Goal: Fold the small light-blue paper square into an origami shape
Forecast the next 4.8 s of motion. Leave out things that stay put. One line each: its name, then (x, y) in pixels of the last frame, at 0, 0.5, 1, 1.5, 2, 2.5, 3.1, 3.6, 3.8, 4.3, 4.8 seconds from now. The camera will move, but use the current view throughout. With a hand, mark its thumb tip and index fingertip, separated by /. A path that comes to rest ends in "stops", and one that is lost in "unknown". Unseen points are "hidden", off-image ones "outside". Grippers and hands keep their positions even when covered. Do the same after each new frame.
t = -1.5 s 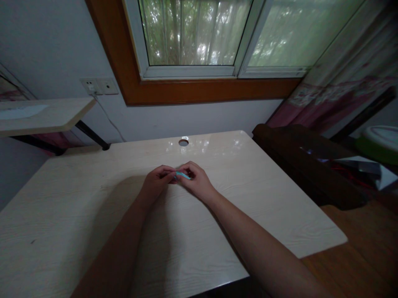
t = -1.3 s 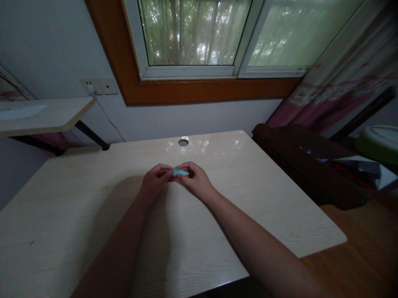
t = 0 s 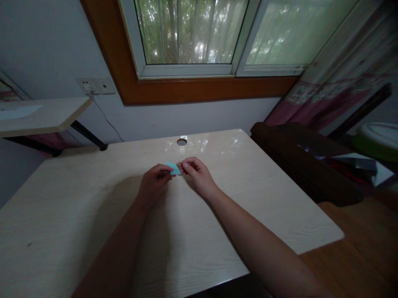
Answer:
left hand: (173, 175)/(172, 172) (173, 173)/(174, 171) (169, 170)/(164, 166) (170, 172)/(169, 169) stops
right hand: (184, 166)/(184, 164) (178, 173)/(177, 172) (175, 179)/(174, 177) (175, 178)/(174, 176) (177, 175)/(177, 175) stops

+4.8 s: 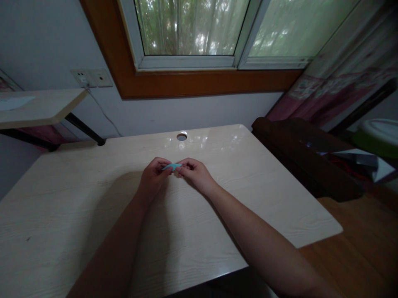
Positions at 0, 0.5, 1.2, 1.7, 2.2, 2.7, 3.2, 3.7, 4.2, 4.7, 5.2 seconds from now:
right hand: (177, 169)/(179, 168) (177, 168)/(179, 168) (178, 167)/(177, 168) (178, 167)/(178, 170) (182, 162)/(180, 169) (178, 168)/(177, 169) stops

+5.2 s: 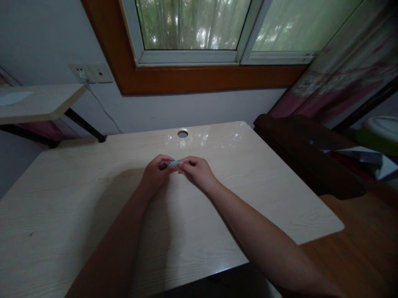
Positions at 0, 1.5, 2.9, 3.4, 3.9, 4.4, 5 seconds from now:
small light-blue folded paper: (175, 163) (173, 158) (175, 161) (173, 162) (173, 163) (166, 159) (171, 160)
left hand: (177, 166)/(173, 162) (170, 160)/(165, 154) (173, 164)/(172, 170) (175, 164)/(172, 168) (175, 165)/(171, 172) (168, 159)/(165, 168) (174, 163)/(171, 169)
right hand: (179, 164)/(178, 166) (181, 167)/(179, 168) (177, 167)/(177, 173) (177, 170)/(177, 173) (176, 171)/(175, 176) (180, 167)/(177, 168) (182, 163)/(181, 166)

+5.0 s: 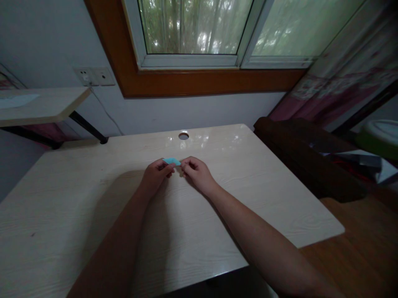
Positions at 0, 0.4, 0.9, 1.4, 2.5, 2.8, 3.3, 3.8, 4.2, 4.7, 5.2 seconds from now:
left hand: (174, 165)/(172, 171) (175, 168)/(173, 173) (176, 170)/(174, 175) (172, 166)/(170, 172) (171, 165)/(170, 168) (167, 161)/(168, 162) (173, 165)/(172, 168) (176, 168)/(174, 172) (177, 168)/(175, 171) (174, 166)/(174, 169) (174, 163)/(174, 168)

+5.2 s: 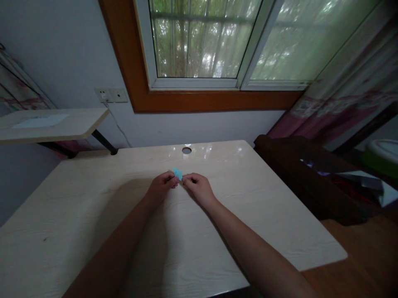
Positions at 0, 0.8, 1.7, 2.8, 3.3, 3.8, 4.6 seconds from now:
small light-blue folded paper: (178, 174) (179, 183) (183, 179) (183, 178) (185, 175) (182, 177) (184, 179)
left hand: (177, 178)/(177, 182) (180, 186)/(177, 191) (181, 187)/(178, 192) (181, 185)/(178, 190) (180, 183)/(178, 186) (180, 184)/(178, 188) (181, 186)/(178, 191)
right hand: (184, 181)/(181, 182) (182, 182)/(182, 186) (186, 180)/(185, 184) (185, 181)/(185, 185) (188, 177)/(187, 181) (186, 179)/(187, 180) (184, 184)/(188, 173)

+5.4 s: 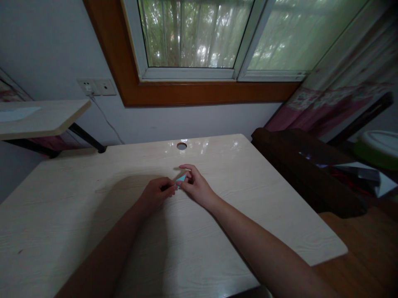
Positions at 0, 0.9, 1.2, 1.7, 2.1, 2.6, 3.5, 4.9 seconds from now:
left hand: (176, 188)/(174, 193) (174, 183)/(173, 187) (177, 186)/(175, 189) (172, 181)/(171, 185) (173, 182)/(171, 186) (175, 185)/(173, 189) (174, 183)/(172, 187) (169, 178)/(169, 180)
right hand: (178, 184)/(180, 168) (182, 177)/(186, 167) (181, 180)/(182, 170) (185, 174)/(184, 169) (182, 178)/(184, 168) (179, 185)/(182, 173) (180, 183)/(183, 169) (183, 178)/(189, 168)

